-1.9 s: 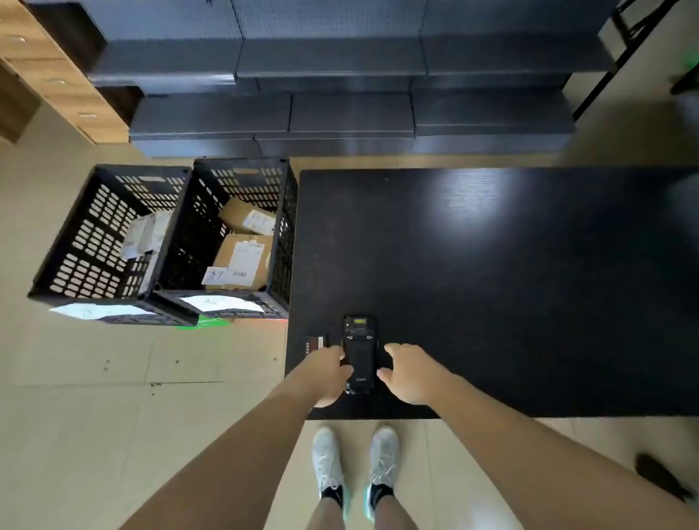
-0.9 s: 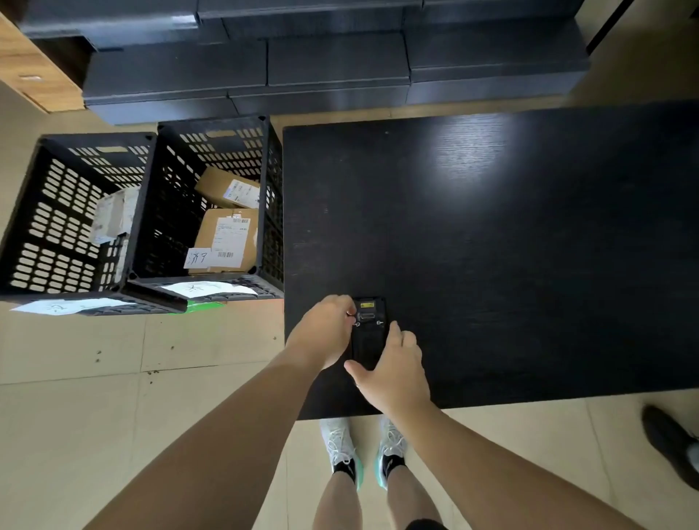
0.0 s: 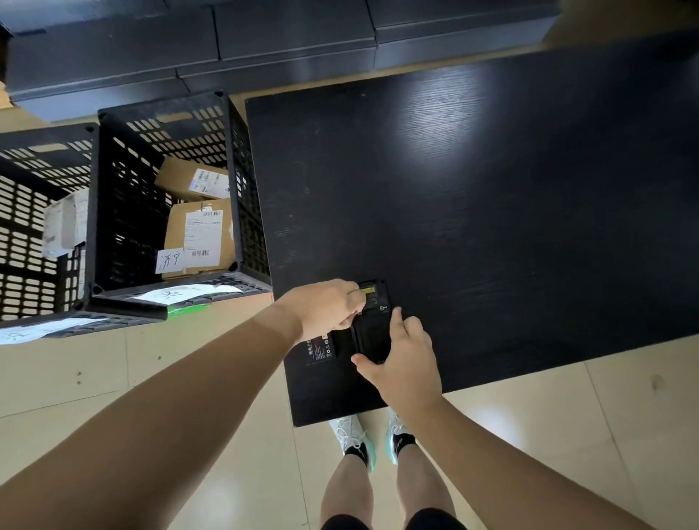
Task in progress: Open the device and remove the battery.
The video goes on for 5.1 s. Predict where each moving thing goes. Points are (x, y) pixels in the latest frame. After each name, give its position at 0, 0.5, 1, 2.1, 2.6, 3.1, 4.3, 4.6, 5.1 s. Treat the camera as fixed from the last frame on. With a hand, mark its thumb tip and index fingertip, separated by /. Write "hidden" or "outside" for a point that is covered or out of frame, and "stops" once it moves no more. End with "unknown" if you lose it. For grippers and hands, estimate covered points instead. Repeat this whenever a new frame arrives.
left hand: (341, 304)/(355, 305) (350, 302)/(353, 305) (348, 296)/(356, 298) (404, 337)/(342, 324) (403, 341)/(342, 326) (403, 341)/(342, 324) (399, 370)/(346, 323) (398, 369)/(347, 323) (378, 353)/(355, 325)
right hand: (354, 348)/(402, 300) (355, 350)/(402, 299) (355, 350)/(401, 299) (391, 305)/(389, 308) (389, 298)/(392, 301) (381, 291)/(383, 294) (385, 320)/(373, 310) (383, 317)/(371, 311) (380, 324)/(371, 310)

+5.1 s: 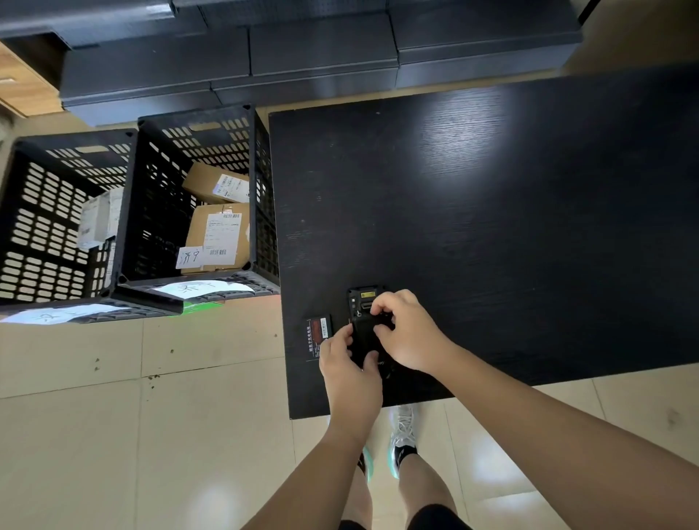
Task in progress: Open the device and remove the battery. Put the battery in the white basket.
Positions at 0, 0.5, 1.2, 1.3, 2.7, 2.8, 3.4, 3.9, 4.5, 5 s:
black battery cover: (368, 340) (372, 338) (444, 328) (444, 329) (446, 335) stops
black battery with red label: hidden hidden (373, 341) (373, 341) (373, 342) (373, 341) (373, 338) (373, 337) (377, 331) (447, 244)
left hand: (373, 354)/(354, 325) (364, 348)/(352, 328) (440, 340)/(423, 317) (441, 342)/(422, 319) (357, 363)/(352, 334) (353, 366)/(353, 333) (356, 374)/(354, 347) (369, 353)/(362, 344) (369, 343)/(360, 333) (426, 268)/(425, 250)
right hand: (377, 327)/(370, 312) (392, 343)/(391, 326) (473, 331)/(465, 318) (474, 334)/(465, 320) (388, 358)/(391, 325) (388, 357)/(391, 326) (390, 357)/(392, 336) (389, 348)/(389, 338) (392, 342)/(393, 332) (464, 268)/(470, 246)

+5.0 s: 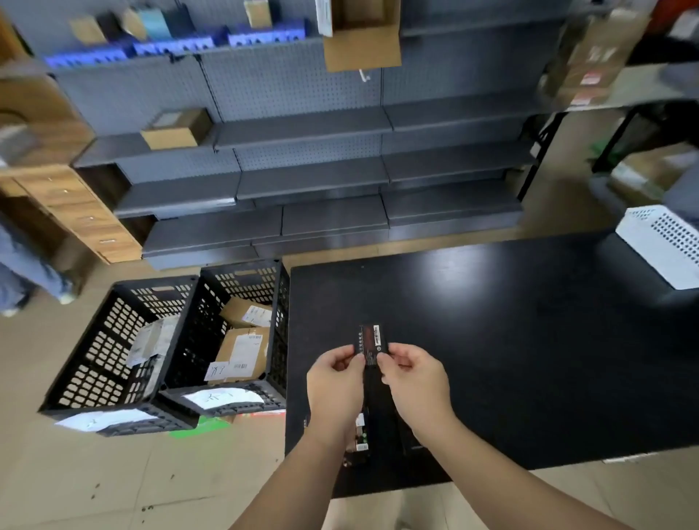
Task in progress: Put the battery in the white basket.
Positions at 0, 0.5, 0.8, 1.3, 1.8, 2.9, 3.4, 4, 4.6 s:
black battery with red label: (372, 343) (554, 362) outside outside outside outside outside outside outside
left hand: (362, 356)/(360, 346) (533, 369)/(539, 355) outside outside outside outside outside outside outside
right hand: (381, 356)/(383, 344) (563, 385)/(570, 376) outside outside outside outside outside outside outside

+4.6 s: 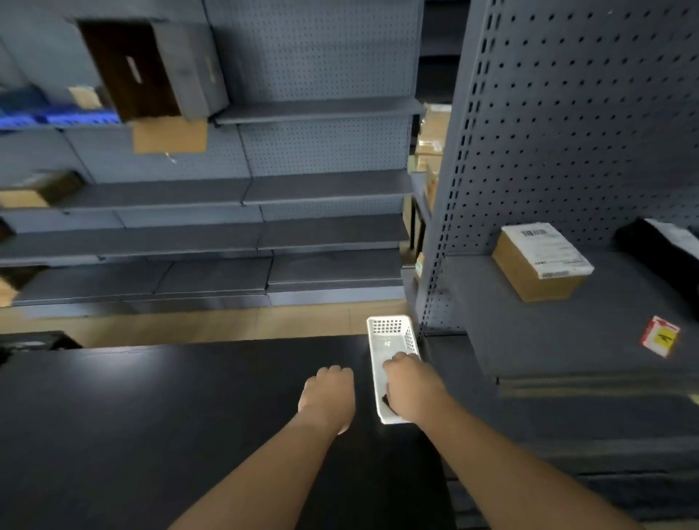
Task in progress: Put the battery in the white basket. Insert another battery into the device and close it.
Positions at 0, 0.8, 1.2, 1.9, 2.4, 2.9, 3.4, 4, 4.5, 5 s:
left hand: (341, 396)/(345, 383) outside outside outside outside outside outside outside outside outside
right hand: (395, 386)/(391, 375) outside outside outside outside outside outside outside outside outside

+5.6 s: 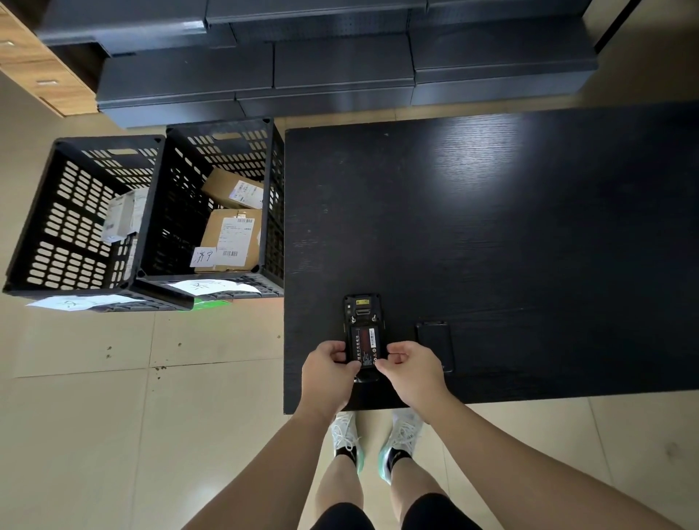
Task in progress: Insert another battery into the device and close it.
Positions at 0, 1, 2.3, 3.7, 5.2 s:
black battery cover: (436, 345) (434, 344) (434, 340) (365, 350) (366, 351)
left hand: (358, 362)/(345, 344) (424, 351)/(413, 345) (428, 340)/(419, 339) (354, 355)/(348, 349) (356, 329)/(343, 325)
right hand: (378, 361)/(387, 349) (454, 348)/(457, 342) (444, 343)/(446, 344) (375, 349)/(381, 346) (369, 325)/(385, 322)

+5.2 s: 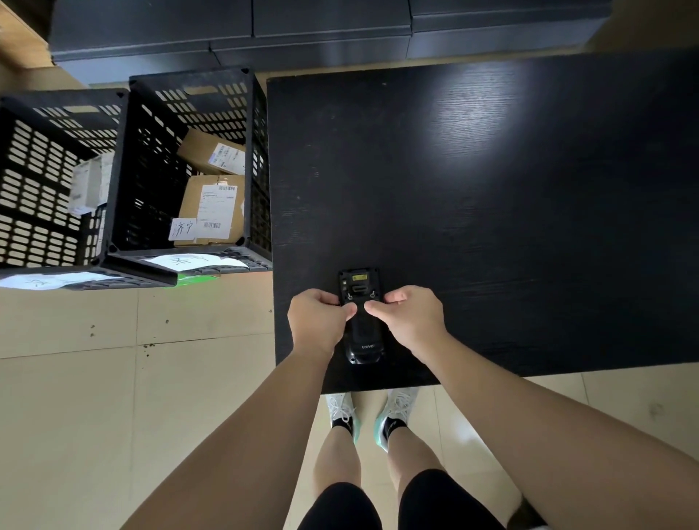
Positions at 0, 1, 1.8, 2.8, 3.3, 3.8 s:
left hand: (353, 305)/(339, 302) (325, 294)/(336, 301) (340, 300)/(339, 306) (372, 322)/(344, 295) stops
right hand: (368, 301)/(385, 298) (359, 302)/(384, 299) (359, 303)/(384, 299) (379, 290)/(378, 292) stops

